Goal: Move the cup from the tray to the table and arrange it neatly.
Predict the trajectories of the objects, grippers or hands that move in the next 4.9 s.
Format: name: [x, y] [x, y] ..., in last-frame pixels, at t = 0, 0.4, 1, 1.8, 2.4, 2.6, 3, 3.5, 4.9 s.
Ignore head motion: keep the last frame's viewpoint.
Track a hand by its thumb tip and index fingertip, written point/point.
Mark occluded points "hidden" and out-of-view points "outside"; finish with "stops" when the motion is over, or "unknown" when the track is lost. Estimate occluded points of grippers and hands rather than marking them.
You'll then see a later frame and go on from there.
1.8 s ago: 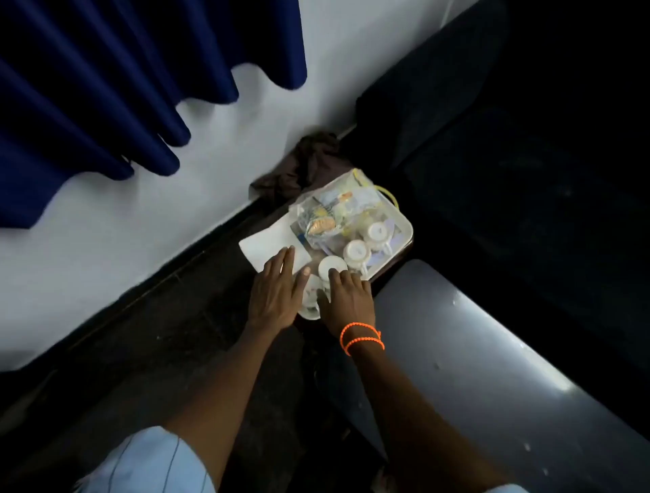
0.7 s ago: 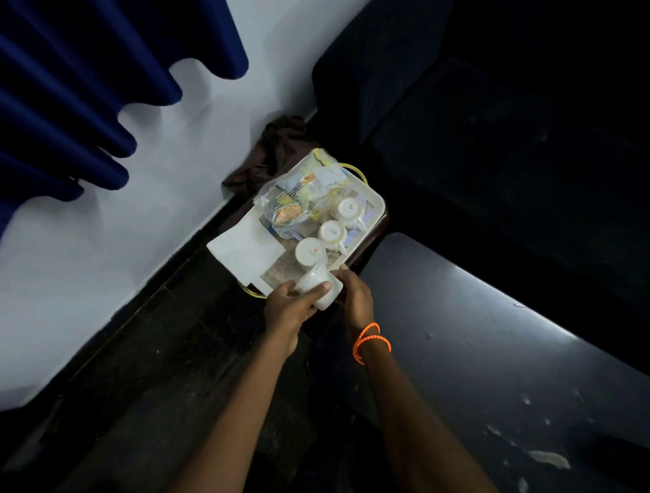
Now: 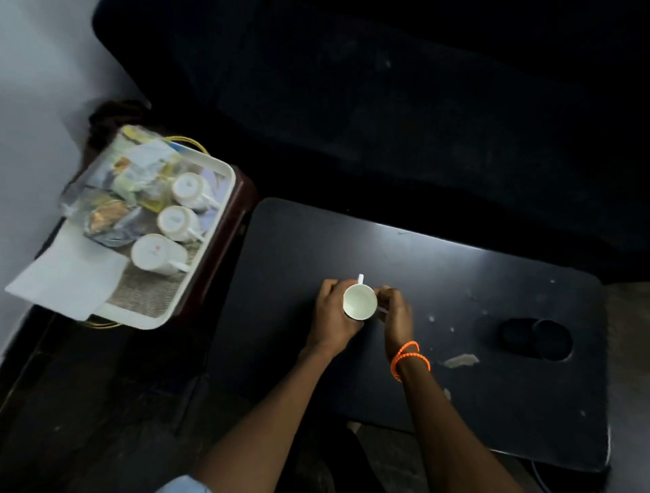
white mug: [360, 302] [385, 317] [378, 314] stops
white mug: [158, 254] [158, 254] [158, 254] [154, 262] [308, 288] [335, 300] [349, 308] stops
small white ribbed teacup: [179, 224] [179, 224] [179, 224] [179, 224] [179, 224] [179, 224] [179, 224] [179, 224] [311, 300]
left hand: [363, 323]/[360, 287] [382, 335]/[384, 297] [293, 304]/[282, 272] [139, 254]/[141, 254] [320, 315]/[302, 275] [347, 325]/[326, 290] [362, 325]/[340, 297] [243, 243]/[211, 226] [321, 315]/[299, 294]
right hand: [384, 293]/[366, 298] [407, 311]/[389, 308] [331, 266]/[347, 259] [179, 243]/[163, 256] [326, 254]/[314, 273] [344, 265]/[334, 282] [353, 268]/[348, 287] [271, 231]/[274, 257] [308, 259]/[306, 282]

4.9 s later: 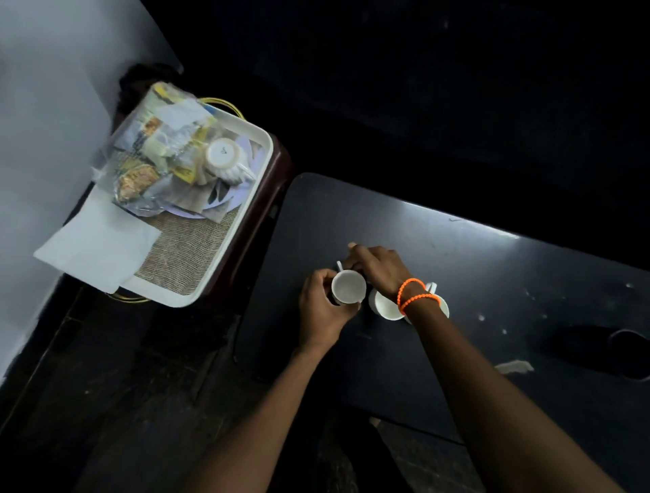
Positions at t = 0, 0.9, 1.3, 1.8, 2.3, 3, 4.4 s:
white mug: [438, 305] [438, 305] [438, 305] [438, 305] [438, 305] [438, 305] [463, 384]
small white ribbed teacup: [226, 159] [226, 159] [224, 158] [266, 182] [377, 234] [386, 257] [386, 257]
left hand: [361, 306]/[337, 282] [245, 222]/[248, 190] [204, 160]/[219, 158] [256, 173]/[241, 161] [377, 257]/[371, 219] [365, 275]/[374, 255] [443, 408]/[454, 362]
right hand: [351, 243]/[345, 269] [289, 184]/[290, 202] [237, 150]/[229, 162] [287, 144]/[274, 167] [394, 203]/[383, 223] [426, 252]/[420, 280] [507, 370]/[470, 371]

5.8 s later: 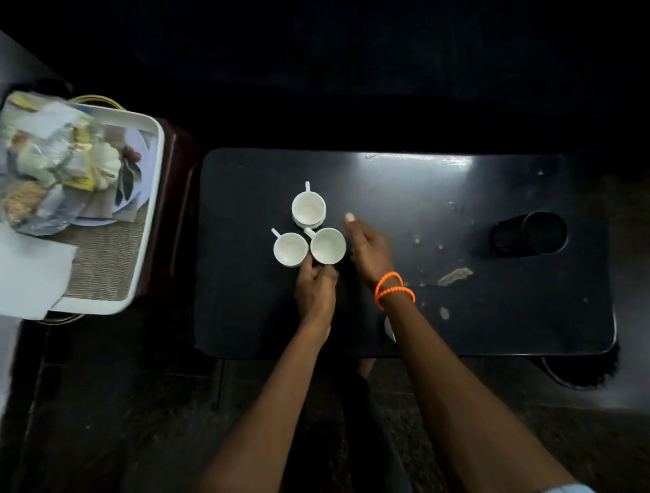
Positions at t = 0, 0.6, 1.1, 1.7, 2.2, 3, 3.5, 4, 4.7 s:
white mug: [327, 246] [358, 262] [398, 249] stops
small white ribbed teacup: [290, 249] [290, 249] [290, 249] [290, 249] [290, 249] [305, 294] [315, 330] stops
left hand: [335, 273]/[332, 246] [350, 285]/[357, 257] [394, 272]/[404, 248] [355, 263]/[348, 246] [272, 241]/[281, 221] [295, 297]/[297, 277] [305, 334]/[308, 312] [310, 338]/[311, 316] [274, 183]/[287, 194]
right hand: [346, 216]/[342, 245] [390, 224]/[367, 251] [433, 218]/[407, 237] [445, 220]/[427, 235] [315, 247]/[298, 265] [334, 277]/[312, 282] [345, 320]/[323, 319] [346, 326]/[331, 322] [333, 211]/[321, 215]

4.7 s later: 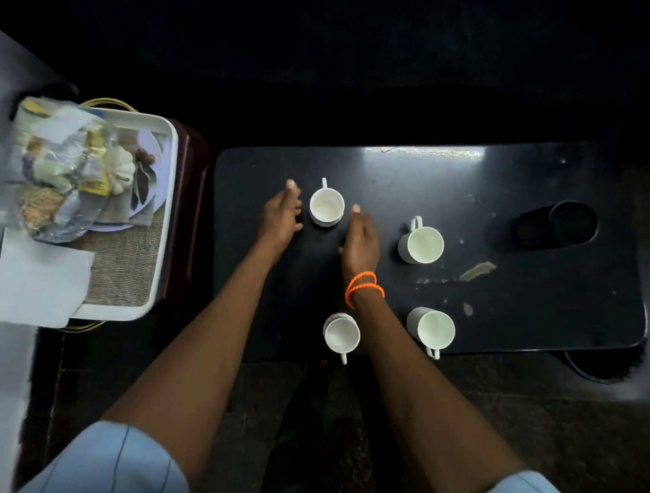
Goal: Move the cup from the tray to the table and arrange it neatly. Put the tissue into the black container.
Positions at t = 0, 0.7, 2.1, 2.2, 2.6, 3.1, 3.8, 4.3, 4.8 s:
small white ribbed teacup: [327, 206] [329, 235] [329, 245] stops
white paper tissue: [43, 282] [43, 282] [43, 282] [43, 282] [43, 282] [18, 274] [216, 193] [448, 201] [609, 226]
left hand: [292, 182]/[304, 192] [303, 201]/[323, 218] [92, 234]/[133, 232] [24, 247]/[83, 245] outside outside [193, 193]/[185, 187] [425, 206]/[417, 191] [577, 241]/[572, 216]
right hand: [355, 208]/[341, 213] [371, 215]/[339, 225] [130, 207]/[136, 232] [94, 220]/[106, 233] [44, 264]/[84, 244] [38, 253]/[74, 265] [232, 195]/[229, 187] [451, 213]/[461, 200] [610, 250]/[608, 234]

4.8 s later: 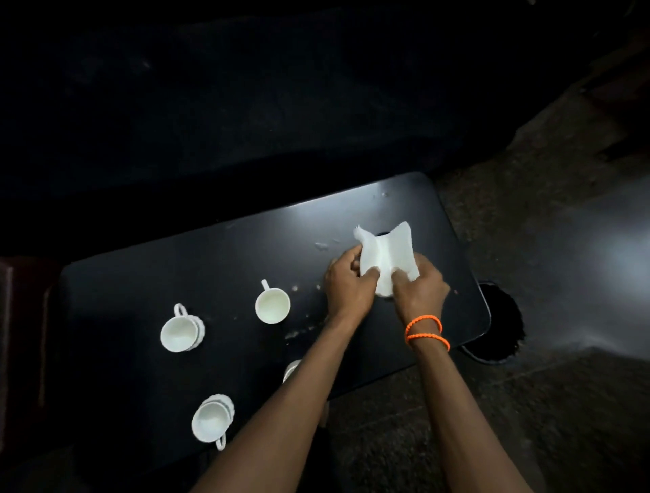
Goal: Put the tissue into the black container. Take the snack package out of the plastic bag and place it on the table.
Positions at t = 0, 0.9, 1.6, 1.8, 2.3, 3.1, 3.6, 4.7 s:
white paper tissue: [387, 257] [391, 250] [381, 271] [371, 291] [367, 314] [362, 314] stops
black cylindrical container: [384, 255] [384, 255] [371, 275] [363, 294] [360, 315] stops
left hand: [373, 273]/[368, 252] [364, 247]/[352, 245] [348, 254]/[360, 261] [337, 272]/[352, 276] [330, 293]/[347, 297] [98, 275]/[141, 264] outside outside
right hand: [399, 274]/[398, 259] [400, 230]/[403, 237] [430, 255]/[380, 262] [424, 280]/[375, 282] [411, 300]/[366, 303] [143, 229]/[162, 261] outside outside

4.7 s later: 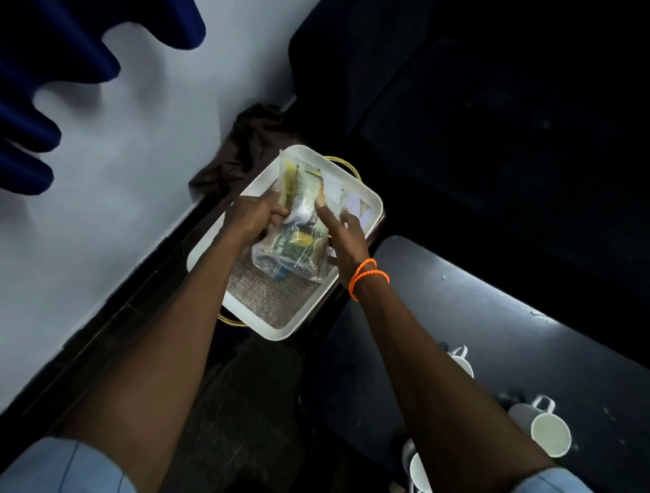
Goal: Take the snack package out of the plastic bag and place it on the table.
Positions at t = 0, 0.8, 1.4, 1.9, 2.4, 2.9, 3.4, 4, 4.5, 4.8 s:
clear zip plastic bag: [296, 224] [377, 259] [419, 313] [428, 320] [431, 308] [433, 311] [424, 301] [422, 302] [438, 310] [431, 317]
yellow snack packet: [302, 188] [403, 233] [431, 260] [456, 284] [453, 284] [465, 296] [450, 267] [492, 290] [511, 310] [511, 310]
dark snack packet with orange print: hidden [387, 273] hidden hidden hidden [430, 313] [406, 318] [417, 300] [420, 305] [443, 294]
left hand: [282, 190]/[288, 217] [358, 219]/[385, 235] [432, 298]/[432, 305] [448, 342]/[453, 298] [432, 319]/[437, 310] [398, 300]/[395, 289] [376, 287]/[376, 276] [371, 286]/[371, 268] [388, 294]/[391, 274] [382, 303]/[386, 282]
right hand: [316, 200]/[336, 213] [377, 294]/[390, 270] [443, 295]/[430, 291] [450, 296]/[421, 300] [461, 303]/[431, 303] [468, 297]/[462, 286] [415, 279]/[420, 290] [479, 301]/[478, 295] [423, 289]/[418, 290] unknown

